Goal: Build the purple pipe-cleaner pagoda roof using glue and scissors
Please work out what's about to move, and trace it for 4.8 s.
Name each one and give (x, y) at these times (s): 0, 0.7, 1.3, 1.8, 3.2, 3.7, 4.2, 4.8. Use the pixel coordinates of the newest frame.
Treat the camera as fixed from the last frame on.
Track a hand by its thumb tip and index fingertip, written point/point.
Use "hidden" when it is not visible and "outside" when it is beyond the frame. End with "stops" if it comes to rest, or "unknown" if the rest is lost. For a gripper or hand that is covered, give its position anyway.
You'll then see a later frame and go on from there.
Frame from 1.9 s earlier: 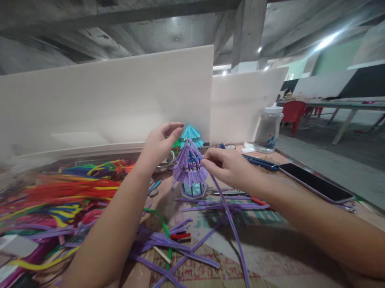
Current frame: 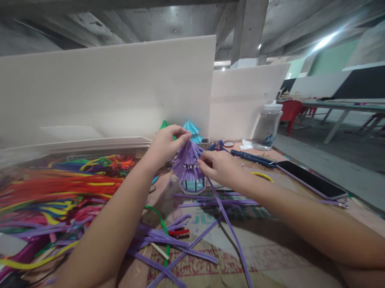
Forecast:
long purple pipe cleaner: (225, 214) (217, 214) (211, 215) stops
left hand: (191, 135)/(190, 138) (189, 135)/(189, 137) (195, 149)/(193, 137) (193, 148)/(193, 136) (195, 148)/(200, 132) (200, 152)/(202, 132) (199, 159)/(203, 131) (199, 155)/(203, 132)
right hand: (199, 162)/(203, 168) (196, 169)/(200, 178) (194, 168)/(201, 173) (201, 162)/(193, 157) (199, 153)/(208, 162) stops

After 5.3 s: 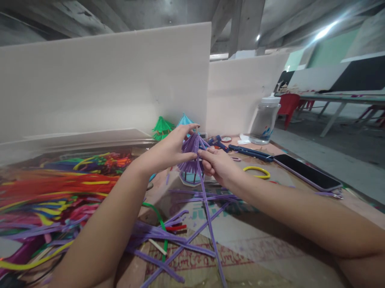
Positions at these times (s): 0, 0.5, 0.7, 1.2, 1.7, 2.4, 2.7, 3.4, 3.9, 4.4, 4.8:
long purple pipe cleaner: (207, 210) (205, 209) (206, 209) (206, 208) (200, 203) (199, 205) (199, 205) (200, 205) stops
left hand: (195, 154)/(200, 128) (193, 152)/(199, 127) (194, 149)/(198, 127) (197, 147)/(199, 127) (189, 141)/(191, 127) (192, 141)/(193, 127) (193, 140)/(193, 128) (192, 137)/(193, 137) (188, 127)/(191, 135) (177, 129)/(176, 126) (174, 129)/(176, 127)
right hand: (195, 150)/(204, 157) (198, 147)/(207, 161) (194, 150)/(204, 157) (193, 151)/(204, 157) (206, 143)/(207, 151) (214, 157)/(214, 159) (214, 159)/(213, 158) (214, 159)/(211, 158) (213, 158)/(211, 158) stops

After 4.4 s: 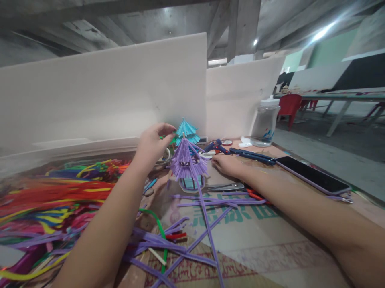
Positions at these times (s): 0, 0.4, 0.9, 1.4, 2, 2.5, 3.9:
left hand: (175, 135)/(175, 132) (173, 135)/(175, 132) (172, 136)/(175, 133) (169, 133)/(173, 131) (169, 134)/(173, 133) (173, 134)/(179, 131) (188, 140)/(188, 140)

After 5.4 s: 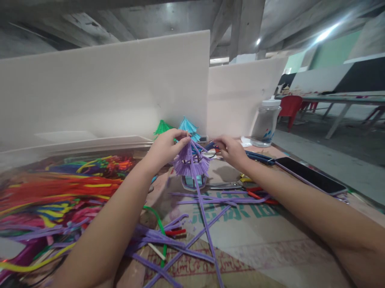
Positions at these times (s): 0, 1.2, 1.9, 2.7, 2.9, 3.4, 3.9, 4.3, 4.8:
left hand: (190, 138)/(190, 138) (193, 153)/(196, 135) (197, 154)/(200, 136) (190, 152)/(194, 135) (192, 147)/(194, 135) (193, 144)/(193, 135) (179, 130)/(182, 135) (183, 135)/(182, 138) (194, 142)/(192, 139)
right hand: (217, 144)/(212, 143) (196, 154)/(206, 161) (195, 153)/(206, 160) (204, 144)/(210, 157) (216, 141)/(216, 149) (210, 164)/(211, 165) stops

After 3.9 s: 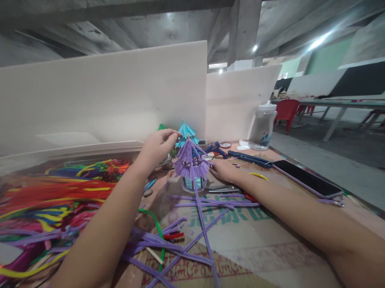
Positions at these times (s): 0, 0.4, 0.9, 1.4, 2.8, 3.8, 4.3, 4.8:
left hand: (178, 134)/(181, 139) (181, 139)/(180, 142) (192, 146)/(190, 143) (190, 156)/(190, 139) (194, 158)/(197, 141) (196, 156)/(196, 142) (191, 156)/(194, 148) (187, 153)/(192, 142)
right hand: (209, 168)/(208, 168) (210, 168)/(209, 168) (209, 168)/(209, 168) (210, 153)/(211, 158) (196, 158)/(202, 164) (194, 159)/(201, 165) (194, 160)/(201, 166) (206, 156)/(204, 162)

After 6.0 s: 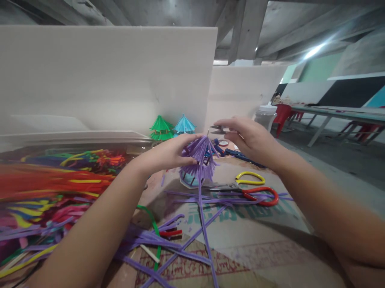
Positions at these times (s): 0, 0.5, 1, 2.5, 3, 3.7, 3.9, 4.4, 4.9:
small metal snips: (219, 130) (217, 142) stops
left hand: (197, 161)/(205, 136) (199, 161)/(210, 140) stops
right hand: (225, 130)/(214, 124) (218, 147)/(205, 140) (223, 144)/(213, 145) stops

